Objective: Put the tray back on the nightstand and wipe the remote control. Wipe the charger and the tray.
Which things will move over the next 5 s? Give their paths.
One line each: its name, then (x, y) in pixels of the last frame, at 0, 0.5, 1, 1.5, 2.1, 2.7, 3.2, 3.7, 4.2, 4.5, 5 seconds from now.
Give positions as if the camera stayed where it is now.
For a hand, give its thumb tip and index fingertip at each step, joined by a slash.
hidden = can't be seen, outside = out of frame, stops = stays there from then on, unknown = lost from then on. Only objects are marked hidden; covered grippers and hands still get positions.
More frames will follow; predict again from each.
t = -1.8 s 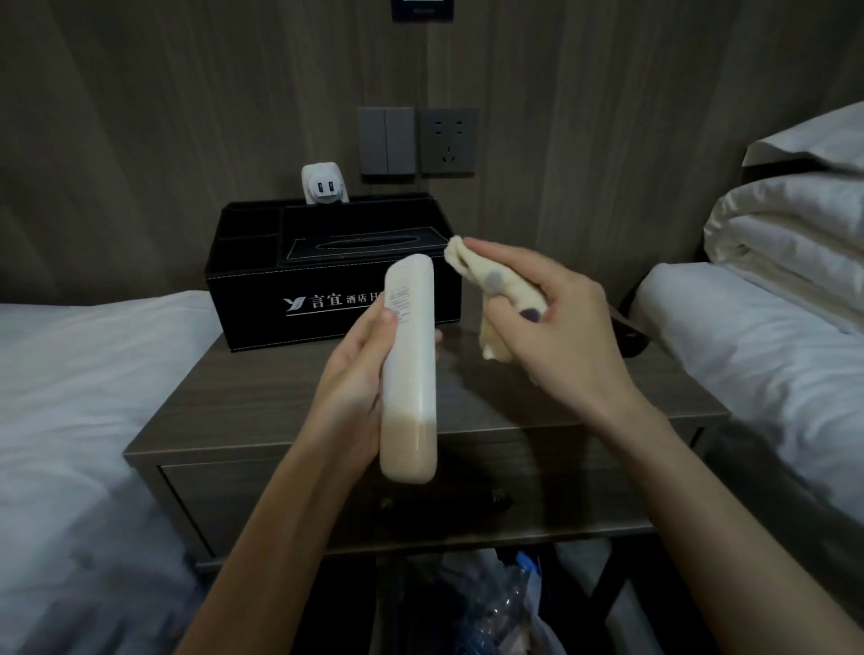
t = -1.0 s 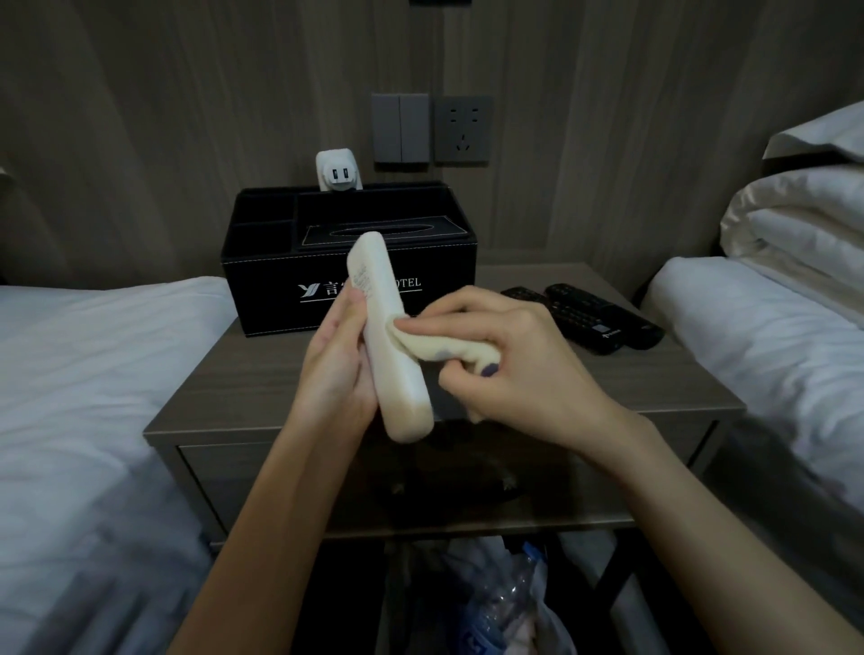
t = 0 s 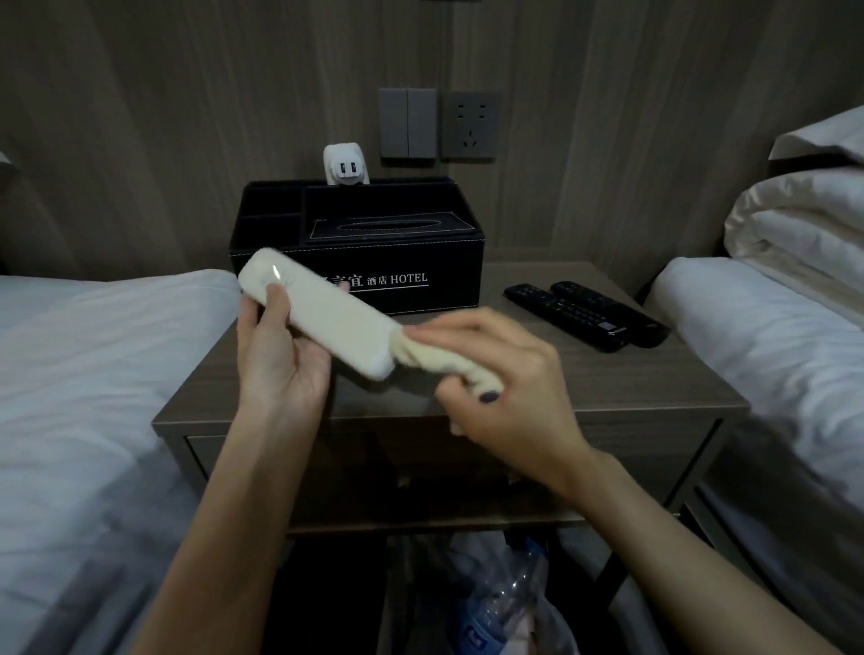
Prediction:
white remote control: (324, 313) (434, 354) (429, 354) (331, 314) (351, 293) (491, 289) (546, 328) (538, 332) (581, 349) stops
cream polka-dot cloth: (448, 362) (537, 273) (535, 289) (428, 323) (449, 349) stops
left hand: (284, 285)/(279, 271) (458, 315)/(458, 262) (444, 304)/(444, 257) (300, 257)/(285, 232) (292, 246)/(285, 207) (437, 285)/(418, 232) (470, 339)/(477, 308) (429, 316)/(436, 278) (307, 309)/(289, 256) (280, 293)/(261, 243) (272, 284)/(261, 235)
right hand: (451, 367)/(412, 325) (533, 279)/(506, 224) (530, 304)/(500, 249) (418, 330)/(398, 288) (379, 315)/(379, 298) (536, 315)/(513, 266) (566, 340)/(556, 303) (548, 334)/(546, 300) (428, 204)/(423, 156) (351, 175)/(360, 130) (324, 174)/(343, 142)

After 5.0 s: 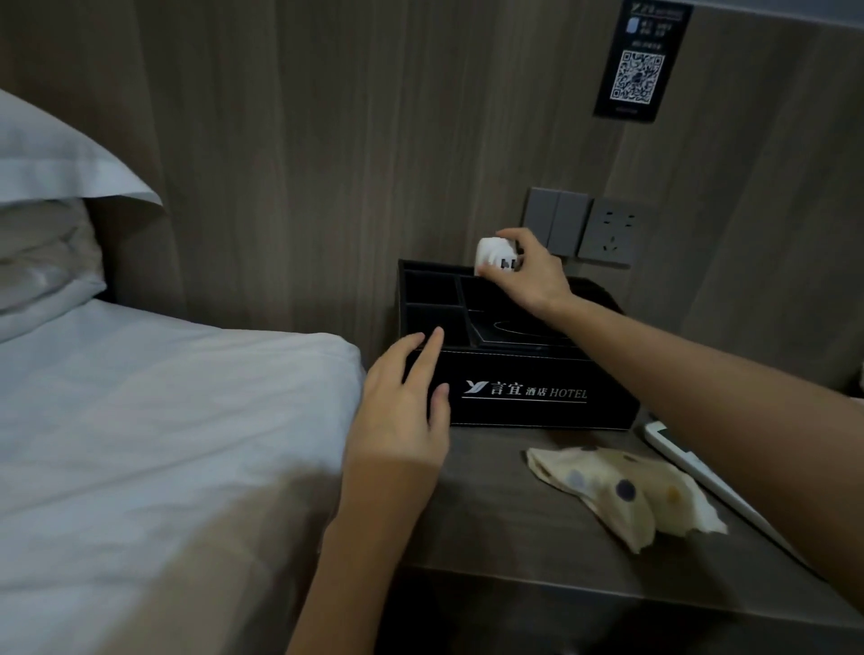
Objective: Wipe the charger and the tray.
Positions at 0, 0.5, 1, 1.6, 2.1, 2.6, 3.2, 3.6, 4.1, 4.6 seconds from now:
cream polka-dot cloth: (625, 489) (625, 489) (625, 489) (625, 489) (647, 425) (629, 449) (706, 461) (675, 467) (676, 516) (674, 445)
white plug-in charger with clear bottle: (497, 258) (529, 231) (658, 437) (566, 477) (564, 473) (594, 477) (602, 456) (631, 472) (608, 440) (626, 468)
left hand: (439, 384)/(435, 330) (444, 368)/(427, 309) (677, 549)/(624, 339) (588, 557)/(579, 426) (593, 552)/(575, 415) (636, 564)/(596, 417) (652, 547)/(590, 391) (690, 556)/(628, 402) (690, 523)/(574, 363) (683, 547)/(619, 405)
right hand: (479, 265)/(497, 234) (526, 228)/(543, 191) (672, 453)/(655, 379) (636, 485)/(618, 425) (671, 456)/(667, 420) (666, 504)/(631, 402) (767, 508)/(732, 434) (718, 518)/(679, 412) (727, 548)/(676, 503) (723, 502)/(688, 409)

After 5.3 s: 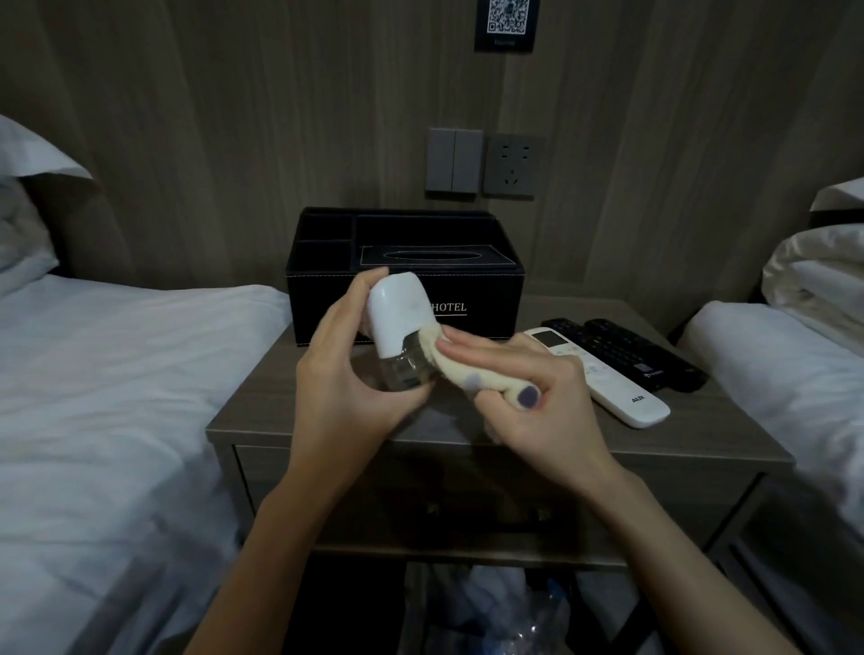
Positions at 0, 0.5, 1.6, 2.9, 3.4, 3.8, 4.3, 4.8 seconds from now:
cream polka-dot cloth: (475, 374) (493, 328) (500, 330) (464, 366) (494, 338) (455, 339) (503, 379) (510, 348)
white plug-in charger with clear bottle: (402, 325) (447, 349) (455, 343) (406, 316) (434, 334) (417, 328) (418, 323) (447, 335)
left hand: (444, 371)/(391, 279) (478, 396)/(432, 291) (479, 395)/(436, 286) (450, 372)/(390, 289) (470, 385)/(411, 283) (461, 374)/(415, 296) (454, 367)/(398, 283) (507, 376)/(400, 247)
right hand: (479, 392)/(440, 340) (500, 354)/(470, 270) (504, 352)/(477, 269) (485, 379)/(431, 326) (515, 355)/(471, 293) (473, 354)/(433, 292) (520, 374)/(472, 362) (510, 356)/(484, 294)

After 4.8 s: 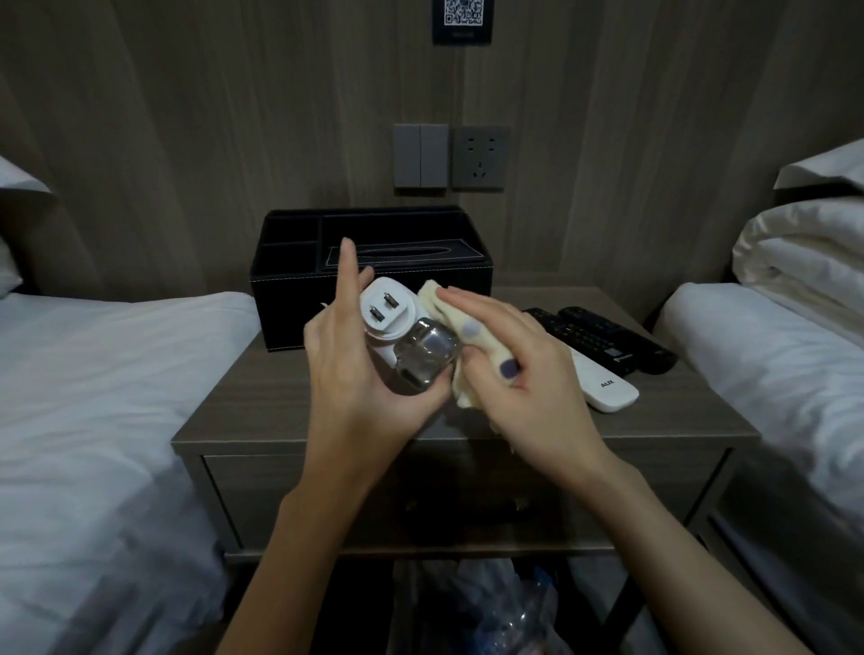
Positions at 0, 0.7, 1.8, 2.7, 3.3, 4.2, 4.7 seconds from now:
cream polka-dot cloth: (470, 340) (440, 368) (487, 384) (454, 336) (416, 375) (453, 317) (449, 353)
white plug-in charger with clear bottle: (406, 331) (378, 331) (421, 325) (393, 314) (355, 298) (427, 352) (384, 337)
left hand: (469, 368)/(353, 245) (426, 365)/(347, 270) (463, 390)/(406, 276) (397, 327)/(388, 279) (382, 315)/(336, 258) (464, 390)/(416, 308) (420, 364)/(370, 280)
right hand: (472, 348)/(441, 287) (447, 381)/(403, 341) (456, 351)/(450, 309) (463, 362)/(434, 287) (416, 362)/(423, 317) (483, 339)/(434, 288) (457, 361)/(423, 319)

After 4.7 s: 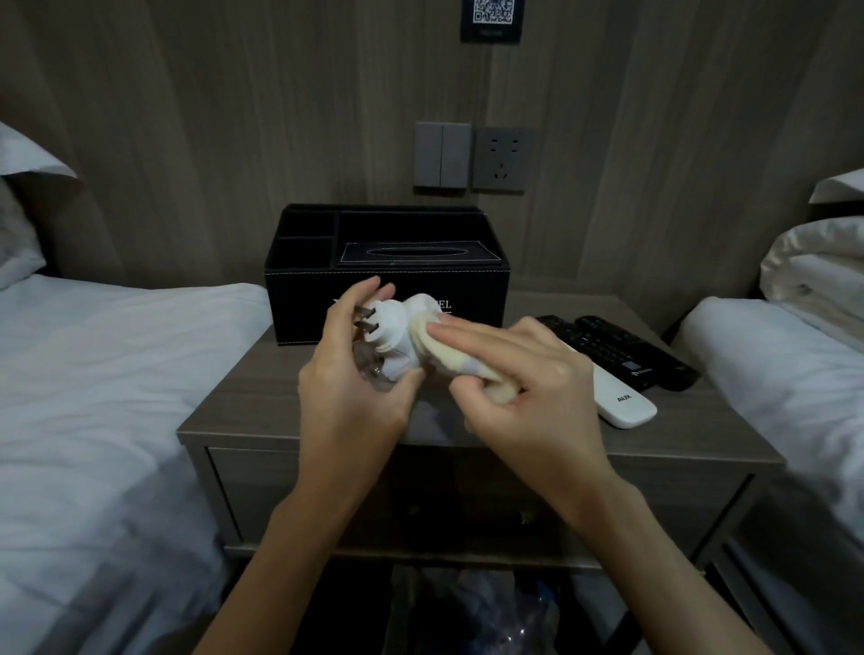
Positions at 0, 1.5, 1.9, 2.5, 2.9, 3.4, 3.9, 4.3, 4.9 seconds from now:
cream polka-dot cloth: (462, 359) (500, 334) (489, 355) (514, 366) stops
white plug-in charger with clear bottle: (396, 338) (429, 344) (419, 340) (385, 314) (476, 309) (595, 269) (576, 272) (565, 283) (560, 276)
left hand: (431, 368)/(383, 279) (463, 381)/(408, 264) (461, 378)/(395, 269) (432, 349)/(351, 260) (482, 367)/(398, 263) (529, 387)/(522, 345) (491, 370)/(500, 332) (491, 371)/(498, 333) (439, 330)/(439, 296)
right hand: (469, 367)/(436, 322) (508, 342)/(469, 294) (493, 362)/(450, 309) (463, 337)/(457, 289) (482, 326)/(490, 265) (583, 267)/(602, 236) (568, 273)/(583, 249) (567, 282)/(575, 249) (541, 268)/(542, 232)

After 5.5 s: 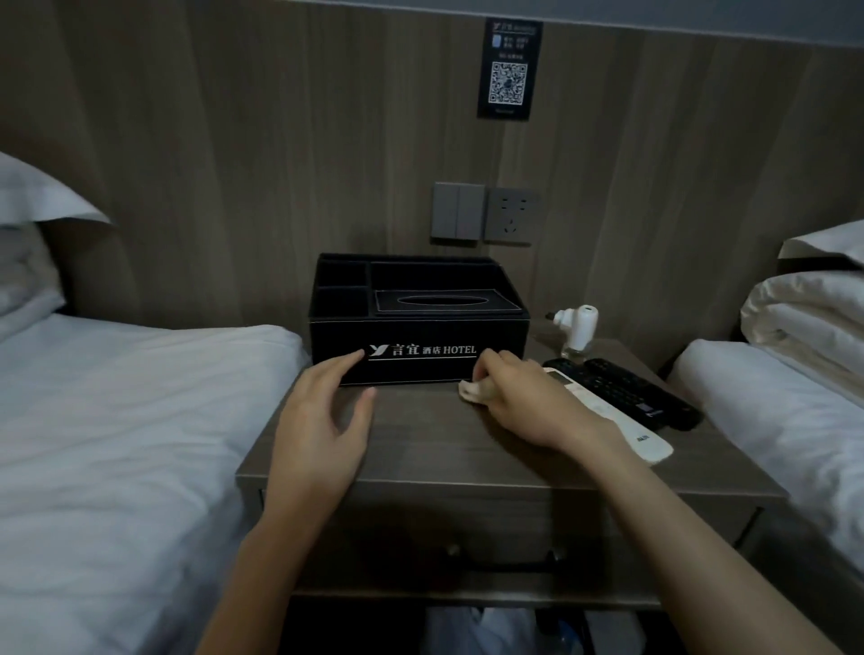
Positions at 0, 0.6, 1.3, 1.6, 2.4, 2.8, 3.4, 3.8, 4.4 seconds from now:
cream polka-dot cloth: (478, 390) (466, 374) (508, 439) (543, 460) (373, 303) (377, 306) (413, 306) (511, 304) (543, 340)
black leather organizer tray: (417, 317) (419, 319) (415, 366) (422, 386) (415, 386) (415, 386) (423, 388) stops
left hand: (368, 390)/(363, 348) (363, 371)/(348, 321) (335, 375)/(313, 328) (336, 378)/(313, 337) (361, 416)/(326, 388) (361, 408)/(310, 408) (363, 402)/(295, 421) stops
right hand: (491, 395)/(478, 379) (428, 338)/(438, 297) (446, 385)/(439, 352) (472, 405)/(457, 361) (398, 326)/(376, 306) (420, 329)/(375, 317) (433, 326)/(400, 336) (531, 326)/(490, 327) (563, 345)/(530, 336)

